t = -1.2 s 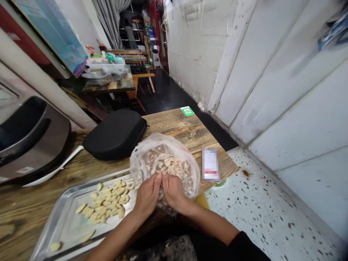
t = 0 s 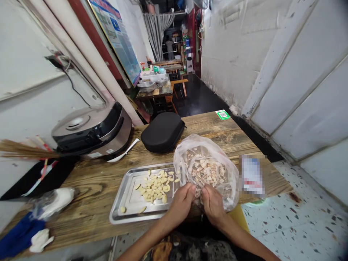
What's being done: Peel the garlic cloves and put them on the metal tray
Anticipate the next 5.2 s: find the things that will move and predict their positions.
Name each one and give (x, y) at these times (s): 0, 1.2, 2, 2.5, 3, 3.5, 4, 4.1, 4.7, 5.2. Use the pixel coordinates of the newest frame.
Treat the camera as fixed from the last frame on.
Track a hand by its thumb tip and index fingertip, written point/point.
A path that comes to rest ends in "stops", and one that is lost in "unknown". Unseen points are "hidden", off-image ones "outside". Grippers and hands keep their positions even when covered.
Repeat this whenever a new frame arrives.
garlic clove: hidden hidden (204, 178) (205, 179) (203, 177) (205, 176) (212, 175) (214, 174) (210, 175) (209, 176)
left hand: (196, 188)/(195, 199) (198, 179)/(204, 178) (202, 177)/(203, 179) (205, 179)/(205, 182) (203, 178)/(206, 182) (202, 177)/(205, 181) (201, 174)/(203, 177) (201, 172)/(202, 175) (208, 175)/(210, 174) (207, 176)/(210, 174)
right hand: (205, 191)/(202, 199) (210, 167)/(210, 170) (205, 181)/(202, 170) (207, 182)/(202, 181) (208, 181)/(202, 179) (208, 181)/(204, 177) (214, 175)/(213, 172) (215, 174)/(214, 172) (213, 178)/(210, 172) (212, 179)/(208, 177)

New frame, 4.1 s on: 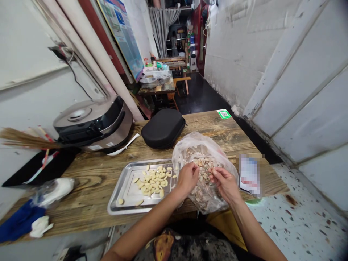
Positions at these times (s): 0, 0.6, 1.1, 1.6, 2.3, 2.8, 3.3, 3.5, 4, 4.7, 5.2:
left hand: (199, 169)/(200, 171) (205, 172)/(208, 171) (205, 173)/(207, 171) (206, 173)/(208, 171) (208, 174)/(209, 174) (208, 173)/(210, 172) (207, 169)/(206, 168) (207, 170)/(207, 168) (206, 172)/(206, 170) (210, 174)/(209, 172) (208, 172)/(208, 171)
right hand: (213, 172)/(212, 169) (211, 175)/(208, 169) (209, 176)/(206, 174) (210, 175)/(207, 174) (210, 177)/(207, 176) (210, 175)/(207, 175) (212, 172)/(212, 178) (209, 172)/(209, 179) (208, 177)/(208, 183) (212, 179)/(211, 182) (211, 174)/(212, 178)

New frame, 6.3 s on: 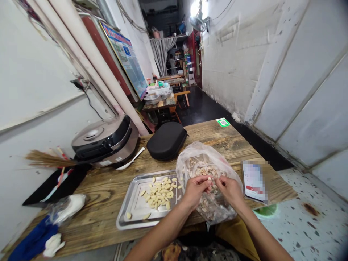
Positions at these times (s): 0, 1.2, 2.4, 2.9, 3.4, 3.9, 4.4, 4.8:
garlic clove: (210, 178) (212, 184) (211, 184) (216, 179) stops
left hand: (213, 181)/(212, 178) (214, 185)/(212, 185) (211, 181)/(210, 184) (211, 181)/(214, 173) (213, 180)/(214, 184) (213, 181)/(213, 188) (214, 182)/(215, 188) (214, 185)/(217, 189)
right hand: (216, 179)/(219, 188) (214, 182)/(213, 182) (212, 186)/(212, 185) (220, 178)/(216, 184) (219, 184)/(214, 182) (220, 187)/(215, 189) (218, 185)/(214, 192) (219, 184)/(214, 181)

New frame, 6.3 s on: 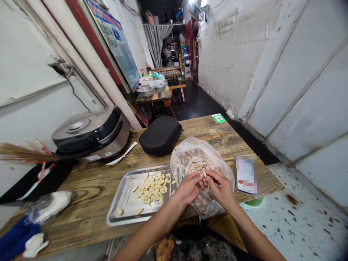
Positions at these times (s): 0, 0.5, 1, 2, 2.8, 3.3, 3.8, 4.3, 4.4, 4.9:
left hand: (206, 175)/(205, 176) (206, 173)/(206, 174) (207, 175)/(208, 176) (156, 185)/(157, 188) (192, 178)/(193, 174) (202, 177)/(203, 179) (201, 179)/(203, 178) (202, 182)/(202, 184) stops
right hand: (209, 178)/(204, 173) (210, 178)/(206, 175) (212, 180)/(207, 178) (207, 180)/(207, 183) (203, 178)/(201, 176) (203, 179)/(199, 174) (205, 181)/(197, 175) (204, 184)/(198, 183) stops

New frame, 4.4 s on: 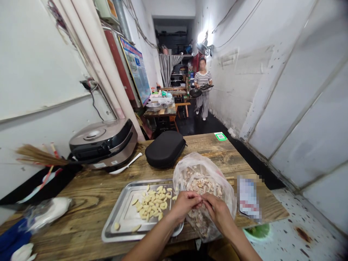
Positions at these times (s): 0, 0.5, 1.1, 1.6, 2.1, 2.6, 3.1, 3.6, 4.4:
garlic clove: (202, 198) (201, 198) (204, 193) (207, 193) (206, 194) (205, 195) (212, 191) (208, 194) (207, 196)
left hand: (203, 198)/(203, 201) (203, 198)/(204, 203) (201, 195)/(203, 196) (205, 193)/(208, 191) (206, 194)/(207, 194) (204, 195)/(206, 197) (202, 195)/(202, 199) (207, 195)/(209, 195) (205, 196)/(207, 197)
right hand: (205, 202)/(199, 202) (206, 202)/(198, 201) (208, 198)/(205, 193) (209, 195)/(207, 191) (208, 195)/(207, 195) (208, 197)/(206, 196) (214, 190)/(212, 190) (211, 192)/(208, 191) (210, 194)/(206, 193)

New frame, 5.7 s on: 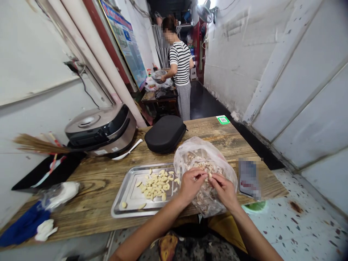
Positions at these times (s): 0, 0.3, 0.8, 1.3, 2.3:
left hand: (205, 174)/(208, 173) (206, 175)/(209, 176) (206, 177)/(209, 179) (208, 178)/(211, 176) (203, 169)/(201, 174)
right hand: (211, 178)/(206, 177) (212, 180)/(207, 175) (210, 181)/(207, 176) (207, 182)/(207, 189) (211, 173)/(212, 185)

